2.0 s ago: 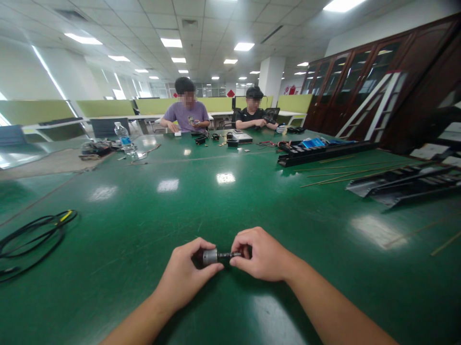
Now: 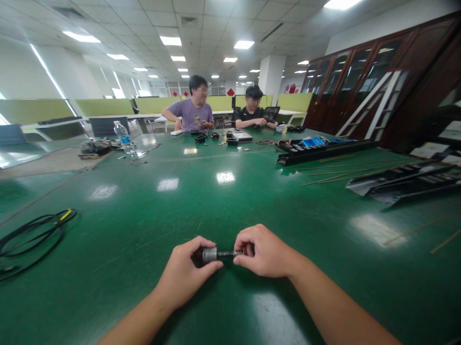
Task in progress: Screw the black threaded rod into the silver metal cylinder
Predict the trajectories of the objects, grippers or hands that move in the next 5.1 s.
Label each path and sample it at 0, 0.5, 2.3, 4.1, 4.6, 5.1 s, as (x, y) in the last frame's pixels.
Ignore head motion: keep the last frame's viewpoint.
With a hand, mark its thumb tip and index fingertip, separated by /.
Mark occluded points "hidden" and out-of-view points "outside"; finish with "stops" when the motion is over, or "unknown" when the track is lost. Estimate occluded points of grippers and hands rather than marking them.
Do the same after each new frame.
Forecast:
silver metal cylinder with black shaft: (210, 255) (206, 246) hidden hidden hidden (144, 287)
black threaded rod: (235, 253) (244, 245) (244, 255) hidden hidden hidden
left hand: (220, 264)/(215, 252) (215, 252)/(212, 235) (229, 284)/(243, 261) unknown
right hand: (237, 262)/(239, 260) (241, 253)/(244, 252) (243, 274)/(240, 261) (244, 274)/(231, 252) stops

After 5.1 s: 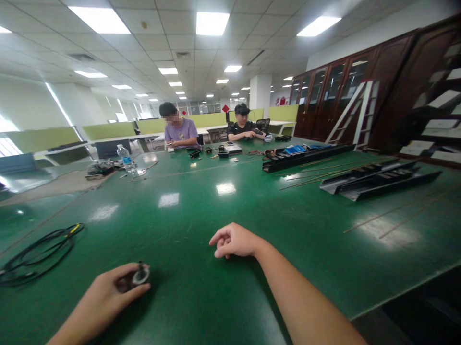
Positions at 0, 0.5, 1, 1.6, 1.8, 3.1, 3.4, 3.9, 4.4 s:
silver metal cylinder with black shaft: (140, 275) (196, 251) (199, 252) stops
left hand: (151, 282)/(147, 272) (202, 258)/(206, 249) (203, 259)/(206, 249) (204, 260)/(207, 252) stops
right hand: (217, 260)/(211, 247) (215, 257)/(207, 239) (213, 261)/(206, 249) (209, 258)/(206, 252) (210, 258)/(207, 253) stops

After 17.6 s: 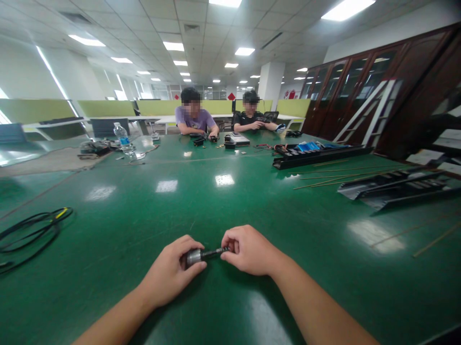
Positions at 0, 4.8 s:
silver metal cylinder with black shaft: (194, 257) (121, 268)
left hand: (205, 262)/(206, 253) (129, 276)/(127, 259)
right hand: (224, 257)/(225, 253) (220, 270)/(212, 256)

